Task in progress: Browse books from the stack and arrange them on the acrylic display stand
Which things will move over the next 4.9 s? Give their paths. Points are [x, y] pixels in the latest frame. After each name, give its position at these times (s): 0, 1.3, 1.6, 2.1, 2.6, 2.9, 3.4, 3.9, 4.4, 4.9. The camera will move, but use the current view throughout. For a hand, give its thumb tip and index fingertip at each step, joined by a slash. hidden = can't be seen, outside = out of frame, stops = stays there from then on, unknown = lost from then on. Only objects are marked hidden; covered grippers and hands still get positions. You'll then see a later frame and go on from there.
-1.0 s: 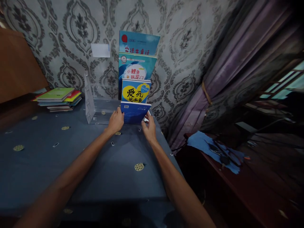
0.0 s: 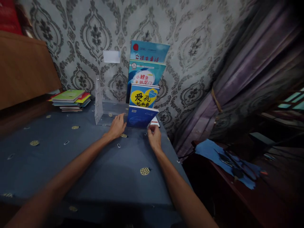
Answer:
green-backed book with illustrated girl cover: [68, 95] [68, 95] [68, 95] [70, 94] [70, 94] [70, 97] [68, 101] [69, 127] [72, 129] [73, 134]
left hand: [125, 122]/[126, 115] [70, 106]/[72, 98] [74, 102]/[71, 101] [74, 100]/[73, 100] [74, 100]/[75, 101] [75, 106]/[73, 101] [67, 108]/[69, 105] [67, 139]/[74, 133] [78, 119]/[78, 117] [78, 123]/[80, 120]
right hand: [149, 129]/[148, 126] [135, 133]/[135, 138] stops

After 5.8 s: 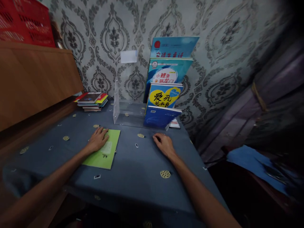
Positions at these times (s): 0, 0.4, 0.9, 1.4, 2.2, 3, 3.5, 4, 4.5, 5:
green-backed book with illustrated girl cover: [103, 147] [103, 149] [124, 153] [145, 155] [151, 156] [151, 155] [151, 155] [152, 154] stops
left hand: [107, 135]/[106, 129] [105, 141]/[108, 133] [125, 144]/[126, 136] [145, 147]/[145, 138] [140, 138]/[144, 135] [141, 139]/[143, 136] [140, 137]/[142, 135] [147, 140]/[152, 137] [149, 141]/[153, 138] [164, 182]/[167, 157]
right hand: [154, 137]/[152, 139] [153, 139]/[150, 137] [155, 138]/[151, 135] [157, 138]/[152, 134] [147, 144]/[142, 138] [157, 141]/[154, 141] [156, 139]/[153, 139] [162, 138]/[157, 135] [164, 136]/[159, 134] [165, 136]/[159, 134]

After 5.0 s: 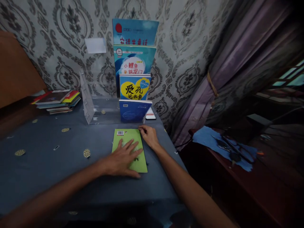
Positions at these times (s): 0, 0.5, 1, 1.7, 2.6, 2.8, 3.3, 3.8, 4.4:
green-backed book with illustrated girl cover: [129, 149] [128, 143] [127, 143] [128, 144] [126, 143] [125, 143] [124, 143] [125, 144] [103, 148]
left hand: [140, 175]/[143, 149] [139, 168]/[142, 146] [137, 143]/[140, 135] [140, 164]/[148, 161] [122, 138]/[126, 133] [122, 140]/[126, 133] [121, 138]/[125, 133] [115, 134]/[120, 131] [118, 137]/[116, 132]
right hand: [141, 129]/[136, 128] [141, 129]/[137, 128] [141, 130]/[135, 128] [140, 130]/[135, 129] [133, 136]/[130, 134] [120, 146]/[114, 136] [126, 147]/[125, 136] [133, 141]/[131, 135] [128, 142]/[124, 137]

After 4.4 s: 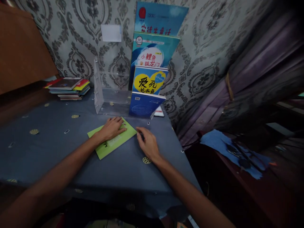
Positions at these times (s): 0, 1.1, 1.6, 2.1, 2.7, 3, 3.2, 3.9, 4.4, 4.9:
left hand: [126, 128]/[124, 124] [133, 135]/[129, 136] [133, 135]/[128, 135] [132, 135]/[128, 136] [132, 136]/[128, 135] [132, 137]/[128, 136] [132, 138]/[128, 135] [119, 134]/[121, 130] [112, 130]/[113, 126] [111, 141]/[112, 131]
right hand: [137, 134]/[132, 129] [138, 132]/[135, 128] [138, 132]/[135, 128] [138, 132]/[135, 128] [138, 132]/[135, 128] [139, 131]/[136, 127] [138, 133]/[134, 130] [134, 140]/[129, 135] [135, 129]/[130, 128] [133, 126]/[130, 124]

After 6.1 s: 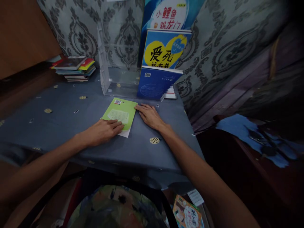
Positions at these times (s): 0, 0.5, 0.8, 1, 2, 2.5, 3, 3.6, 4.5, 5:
green-backed book with illustrated girl cover: [119, 116] [119, 116] [119, 115] [119, 115] [119, 115] [119, 115] [119, 116] [120, 118] [131, 126] [132, 126]
right hand: [140, 113]/[134, 108] [139, 114]/[132, 110] [137, 116]/[131, 113] [134, 121]/[127, 116] [132, 125]/[126, 123] [131, 127]/[123, 124] [128, 133]/[122, 133] [131, 130]/[125, 129] [152, 144]/[145, 140] [151, 146]/[144, 142]

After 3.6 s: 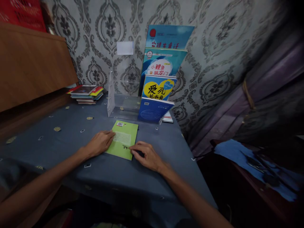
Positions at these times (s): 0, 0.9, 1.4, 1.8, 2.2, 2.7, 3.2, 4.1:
green-backed book with illustrated girl cover: [122, 139] [132, 147] [133, 147] [138, 150] [152, 144] [134, 146] [122, 142] [123, 144]
left hand: [113, 137]/[116, 136] [116, 157]/[129, 157] [121, 148]/[135, 152] [127, 150]/[136, 149] [139, 139]/[141, 140] [133, 127]/[129, 123] [125, 126]/[126, 122] [138, 135]/[139, 133]
right hand: [132, 150]/[127, 150] [152, 166]/[145, 161] [151, 169]/[144, 164] [153, 175]/[148, 165] [165, 159]/[162, 159] [147, 138]/[150, 143] [133, 140]/[137, 140] [147, 133]/[143, 131]

